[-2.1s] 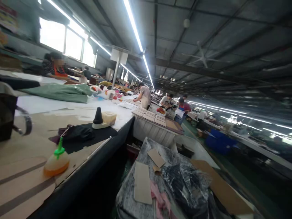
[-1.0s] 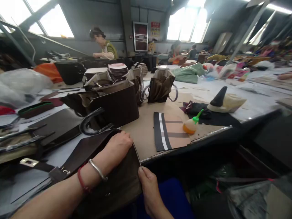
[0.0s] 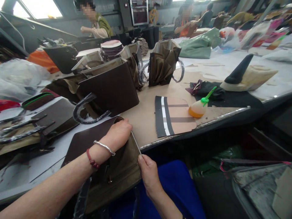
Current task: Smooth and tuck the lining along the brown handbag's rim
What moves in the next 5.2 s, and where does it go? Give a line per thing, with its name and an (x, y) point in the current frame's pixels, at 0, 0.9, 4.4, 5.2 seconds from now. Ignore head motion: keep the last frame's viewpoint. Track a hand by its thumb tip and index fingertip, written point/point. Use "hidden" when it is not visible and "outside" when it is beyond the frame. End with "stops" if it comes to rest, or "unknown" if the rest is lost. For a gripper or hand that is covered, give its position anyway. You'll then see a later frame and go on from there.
brown handbag with olive lining: (104, 167) (101, 166) (91, 159) (60, 198)
left hand: (128, 130)/(128, 132) (128, 129)/(129, 132) (104, 124)/(106, 127) (78, 153)/(71, 162)
right hand: (139, 156)/(134, 162) (139, 156)/(135, 162) (107, 130)/(104, 132) (100, 166)/(97, 175)

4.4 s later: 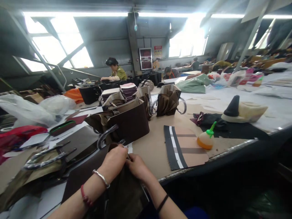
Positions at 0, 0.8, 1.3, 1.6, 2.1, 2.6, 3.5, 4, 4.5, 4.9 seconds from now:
brown handbag with olive lining: (109, 192) outside outside outside (150, 214) (147, 211) outside outside outside outside
left hand: (123, 153)/(124, 156) (113, 180)/(108, 188) unknown
right hand: (125, 160)/(122, 161) (129, 196)/(125, 206) outside (164, 205)/(151, 199) (156, 189)/(151, 191) (150, 187)/(156, 193) (151, 187)/(158, 193) (158, 179)/(168, 188) outside outside

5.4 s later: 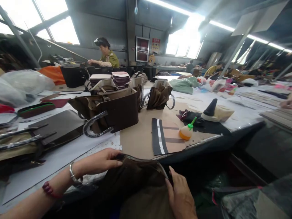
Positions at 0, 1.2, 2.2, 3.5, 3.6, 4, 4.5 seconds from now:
brown handbag with olive lining: (135, 192) (133, 193) (127, 201) (133, 204) (134, 205) (131, 209) (132, 210)
left hand: (123, 165)/(132, 164) (118, 178)/(123, 171) (113, 184)/(117, 178) (117, 193)/(122, 181) (118, 193)/(123, 182) (120, 188)/(120, 181) (123, 188)/(121, 182)
right hand: (166, 181)/(166, 171) (138, 176)/(136, 182) (130, 178)/(129, 184) (133, 177)/(133, 183) (132, 177)/(133, 183) (132, 175)/(131, 180) (132, 176)/(134, 181)

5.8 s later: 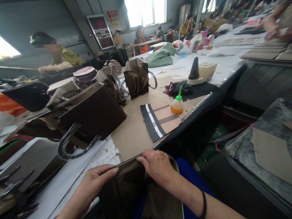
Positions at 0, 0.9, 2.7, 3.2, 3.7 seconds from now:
brown handbag with olive lining: (138, 192) (137, 188) hidden hidden (134, 197)

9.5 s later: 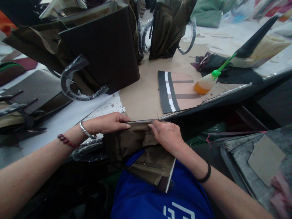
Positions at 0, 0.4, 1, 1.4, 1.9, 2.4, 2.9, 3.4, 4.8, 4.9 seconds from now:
brown handbag with olive lining: (139, 149) (139, 149) (140, 149) (145, 151) (117, 182) (83, 140) (92, 134) (92, 137) (98, 149) (98, 148)
left hand: (131, 128)/(134, 130) (127, 131)/(131, 130) (129, 130)/(129, 131) (139, 127)/(133, 131) (86, 169)/(88, 171) unknown
right hand: (151, 125)/(155, 128) (151, 123)/(155, 127) (150, 122)/(154, 126) (153, 123)/(156, 126) (126, 151)/(134, 151) (120, 118)/(122, 129) (132, 119)/(133, 126) (136, 125)/(136, 132) (136, 125)/(135, 125) (136, 125)/(135, 125)

